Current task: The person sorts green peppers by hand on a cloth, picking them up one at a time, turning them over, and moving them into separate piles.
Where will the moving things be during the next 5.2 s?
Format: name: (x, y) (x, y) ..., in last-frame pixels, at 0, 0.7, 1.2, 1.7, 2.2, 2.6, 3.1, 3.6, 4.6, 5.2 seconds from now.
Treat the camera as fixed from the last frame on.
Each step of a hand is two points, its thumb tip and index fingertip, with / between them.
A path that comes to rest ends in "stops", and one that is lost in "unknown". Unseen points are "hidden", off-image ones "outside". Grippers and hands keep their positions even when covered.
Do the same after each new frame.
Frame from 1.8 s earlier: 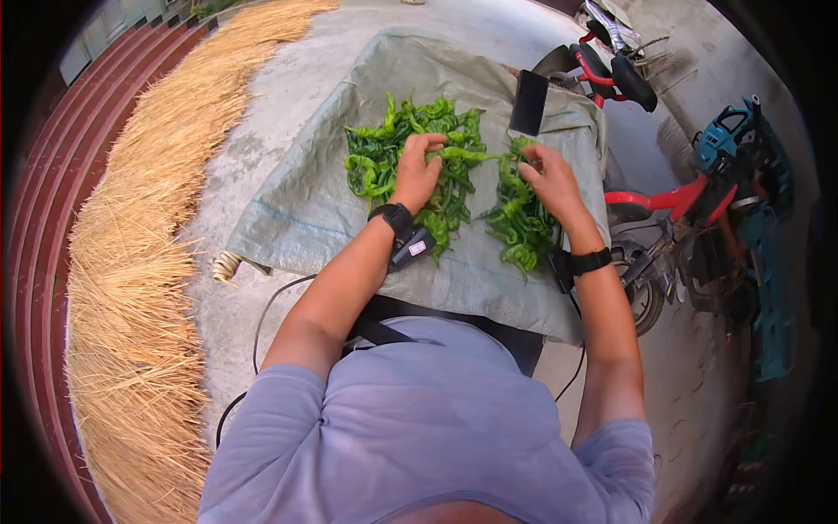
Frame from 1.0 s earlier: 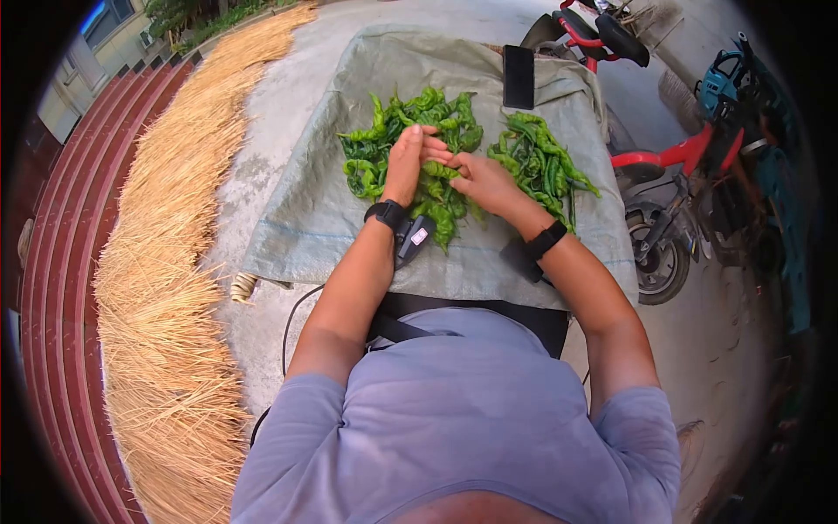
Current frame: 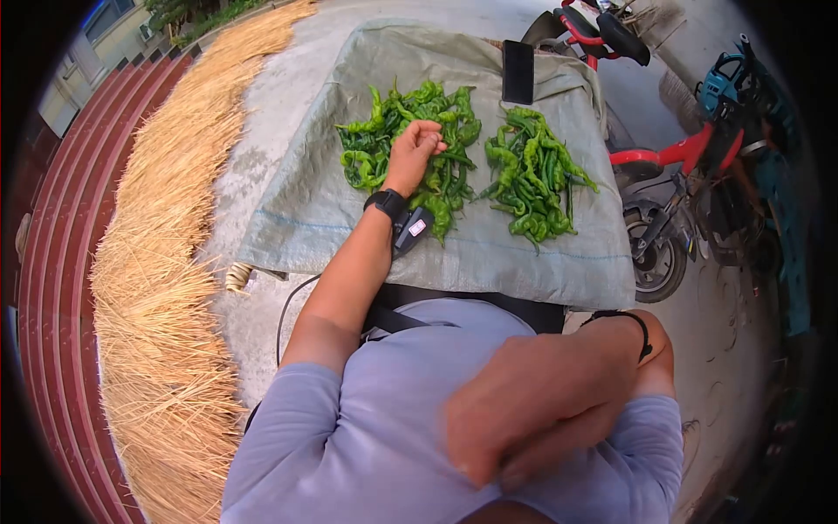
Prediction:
right hand: (509, 487)/(489, 484) (445, 493)/outside (445, 372)/(443, 357) (464, 137)/(455, 132) (470, 138)/(463, 134) (523, 111)/(529, 104) (457, 138)/(454, 126) (469, 141)/(475, 129) (473, 114)/(476, 104) (486, 179)/(486, 167)

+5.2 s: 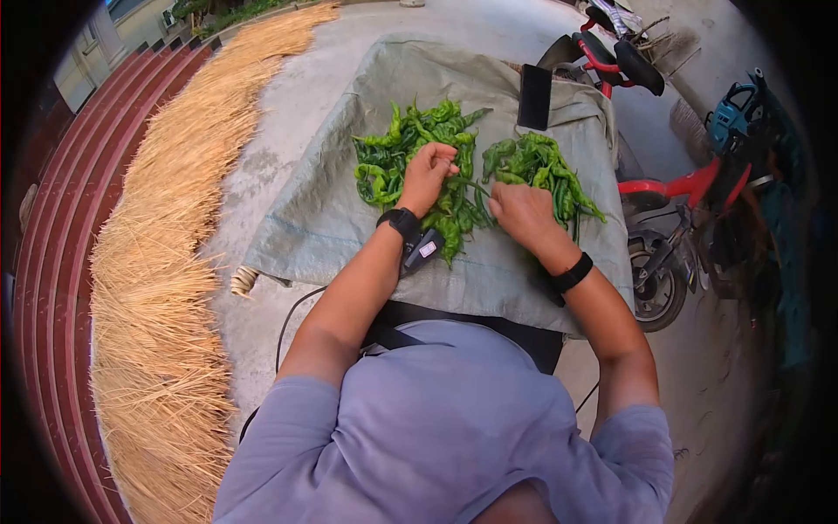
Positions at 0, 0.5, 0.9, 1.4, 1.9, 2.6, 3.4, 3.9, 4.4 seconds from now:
thin dark green pepper: (479, 191) (491, 191) (496, 166) hidden hidden hidden hidden hidden hidden
left hand: (448, 160)/(454, 153) (457, 184)/(466, 169) (470, 174)/(478, 160) (478, 212)/(488, 195) (507, 187)/(511, 176) (469, 206)/(484, 193) (498, 200)/(499, 183) (465, 217)/(473, 209) (504, 169)/(504, 168)
right hand: (497, 204)/(498, 192) (518, 215)/(525, 213) (512, 181)/(527, 164) (574, 168)/(569, 159) (537, 186)/(539, 170) (560, 179)/(576, 166) (515, 196)/(513, 186) (547, 185)/(549, 173) (505, 201)/(511, 184)

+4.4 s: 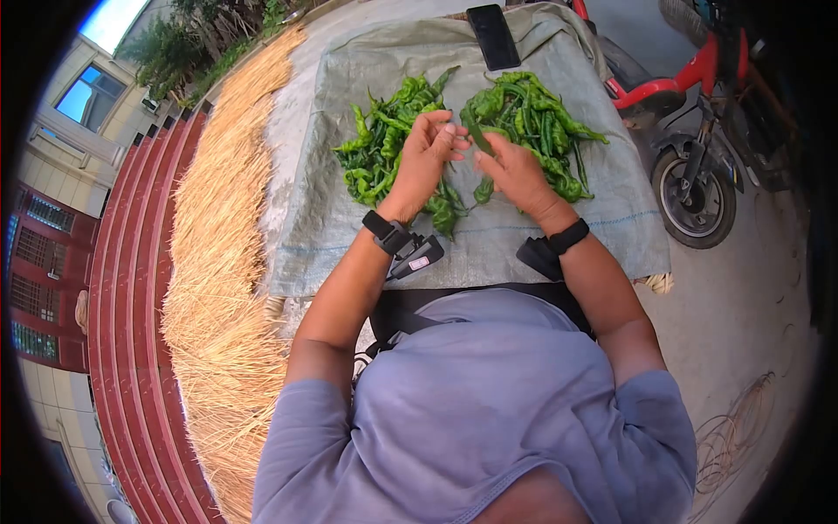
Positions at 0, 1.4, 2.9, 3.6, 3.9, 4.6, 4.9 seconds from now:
slender green pepper: hidden (453, 186) (502, 123) hidden hidden hidden hidden
wrinkled light green pepper: hidden hidden hidden hidden hidden (440, 164) (460, 157)
left hand: (455, 128)/(459, 125) (451, 163)/(459, 151) (441, 188)/(453, 178) (449, 153)/(443, 150) (443, 132)/(447, 133) (432, 176)/(444, 159) (462, 169)/(464, 149)
right hand: (476, 158)/(481, 137) (488, 143)/(500, 116) (498, 133)/(495, 122) (494, 145)/(495, 118) (469, 162)/(470, 138) (510, 127)/(520, 107) (473, 162)/(471, 140)

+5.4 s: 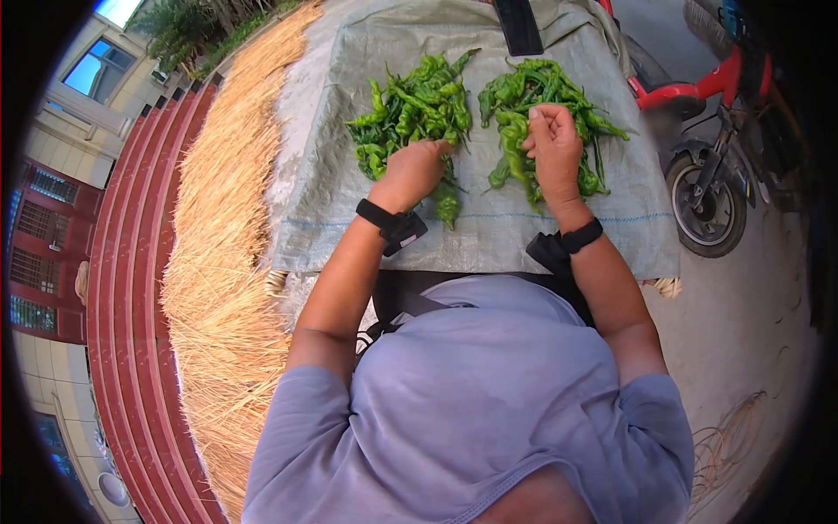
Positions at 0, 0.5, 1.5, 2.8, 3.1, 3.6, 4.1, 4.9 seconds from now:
bright green pepper with curved stem: hidden hidden hidden hidden (458, 109) (462, 107) (481, 51) hidden
left hand: (437, 164)/(446, 153) (446, 153)/(446, 150) (446, 95)/(450, 96) (463, 146)/(469, 124) (437, 118)/(451, 104) (448, 110)/(455, 96) (491, 70)/(475, 69) (472, 130)/(477, 114)
right hand: (529, 111)/(530, 113) (542, 108)/(546, 100) (482, 154)/(486, 123) (490, 146)/(485, 138) (529, 116)/(527, 105) (521, 121)/(529, 99) (500, 139)/(505, 106) (542, 108)/(555, 86)

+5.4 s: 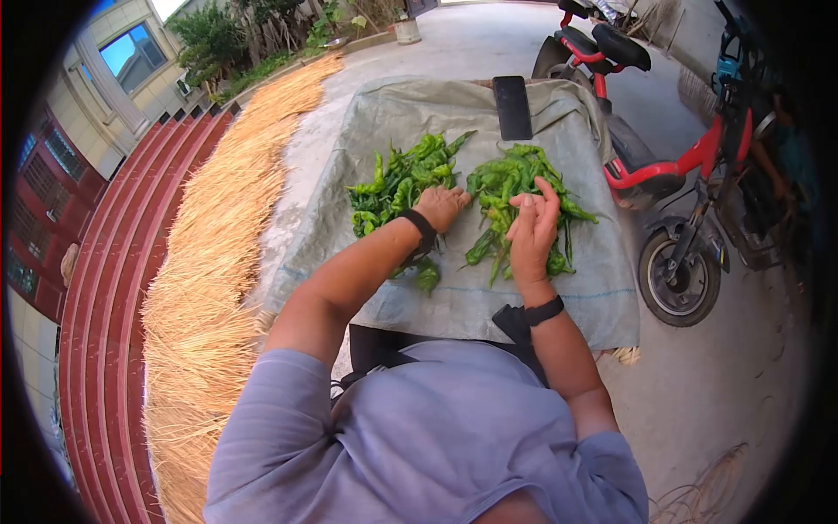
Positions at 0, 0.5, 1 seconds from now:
left hand: (452, 210)/(463, 201) (457, 187)/(459, 175) (453, 170)/(452, 142)

